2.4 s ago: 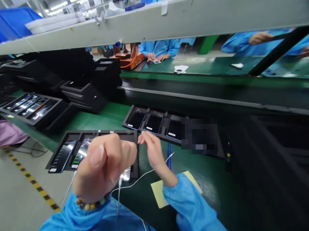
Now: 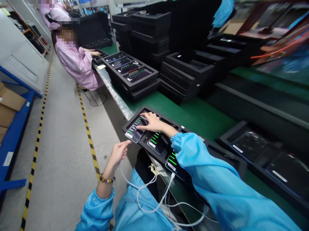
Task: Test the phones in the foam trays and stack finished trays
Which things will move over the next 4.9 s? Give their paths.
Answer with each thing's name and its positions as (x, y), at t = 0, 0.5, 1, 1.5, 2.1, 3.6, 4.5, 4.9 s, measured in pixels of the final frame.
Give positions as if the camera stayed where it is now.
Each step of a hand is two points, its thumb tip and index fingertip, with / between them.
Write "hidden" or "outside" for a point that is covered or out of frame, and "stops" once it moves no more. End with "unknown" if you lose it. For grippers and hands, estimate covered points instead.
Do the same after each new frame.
black foam tray with four phones: (170, 146) (170, 146) (170, 146) (170, 146) (170, 146) (170, 146) (181, 156) (182, 157)
white charging cable: (127, 181) (128, 177) (128, 178) (130, 180) (131, 180) (142, 200) stops
left hand: (131, 140)/(133, 144) (131, 138)/(132, 142) (132, 139)/(133, 143) (132, 139)/(133, 143) (132, 137)/(132, 143) (125, 136)/(122, 137) (128, 136)/(122, 136) (123, 144)/(117, 143)
right hand: (137, 128)/(139, 116) (135, 130)/(139, 116) (137, 126)/(139, 115) (139, 124)/(140, 116) (134, 125)/(140, 115) (260, 181)/(254, 170) (256, 195)/(247, 177) (266, 200)/(254, 185)

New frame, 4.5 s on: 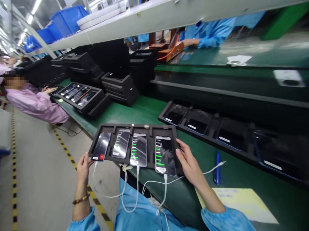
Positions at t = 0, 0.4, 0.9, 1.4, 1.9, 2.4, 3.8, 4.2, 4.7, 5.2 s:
white charging cable: (130, 211) (130, 211) (135, 211) (142, 210) (133, 212) (133, 212) (133, 212) (133, 212) (133, 212) (145, 209)
left hand: (88, 152)/(89, 154) (86, 161)/(85, 163) (137, 172)/(142, 173) (141, 165)/(142, 175) (129, 167)/(129, 166) (138, 166)/(135, 151) (121, 153)/(117, 141) (124, 148)/(119, 137) (126, 170)/(128, 176) (140, 165)/(141, 177)
right hand: (176, 150)/(175, 140) (176, 151)/(176, 144) (165, 177)/(159, 179) (162, 172)/(160, 179) (175, 175)/(175, 175) (138, 164)/(139, 152) (145, 153)/(138, 145) (158, 149)/(152, 141) (167, 181)/(166, 185) (160, 173)/(156, 178)

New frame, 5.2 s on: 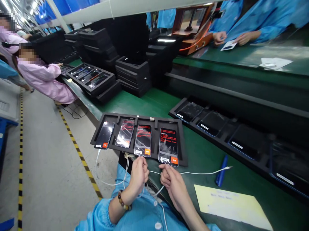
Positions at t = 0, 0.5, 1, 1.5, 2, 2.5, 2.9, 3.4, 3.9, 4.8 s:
white charging cable: (105, 183) (105, 183) (105, 183) (109, 186) (107, 187) (95, 187) (92, 180) (95, 179) (99, 181) (102, 181)
white charging cable: (142, 192) (126, 188) (149, 200) (169, 192) (152, 201) stops
white charging cable: (159, 191) (158, 192) (159, 195) (180, 202) (170, 189) stops
left hand: (145, 154)/(143, 164) (156, 163)/(160, 175) (157, 167)/(159, 160) (100, 147)/(102, 150) (103, 148)/(104, 152) (103, 149)/(105, 155) stops
right hand: (165, 164)/(159, 168) (167, 164)/(167, 180) (169, 169)/(163, 179) (194, 172)/(201, 182) (168, 152)/(169, 148) (108, 124)/(108, 124) (108, 133)/(110, 125) (107, 134)/(110, 125) (109, 129)/(110, 125) (106, 138)/(109, 124)

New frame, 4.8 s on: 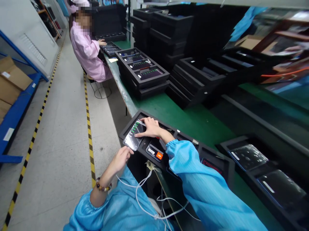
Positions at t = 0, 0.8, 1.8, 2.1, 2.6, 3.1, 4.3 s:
black foam tray with four phones: (168, 151) (168, 151) (184, 154) outside outside outside hidden
white charging cable: (125, 184) (124, 179) (159, 152) (170, 144) (199, 123) (199, 123) (119, 173)
left hand: (132, 148)/(131, 154) (124, 145)/(121, 152) (146, 126)/(131, 126) (246, 126)/(211, 127) (284, 134)/(250, 136) (247, 130)/(227, 130) (118, 154)/(121, 155)
right hand: (134, 136)/(139, 122) (139, 121)/(141, 119) outside/(285, 206) unknown

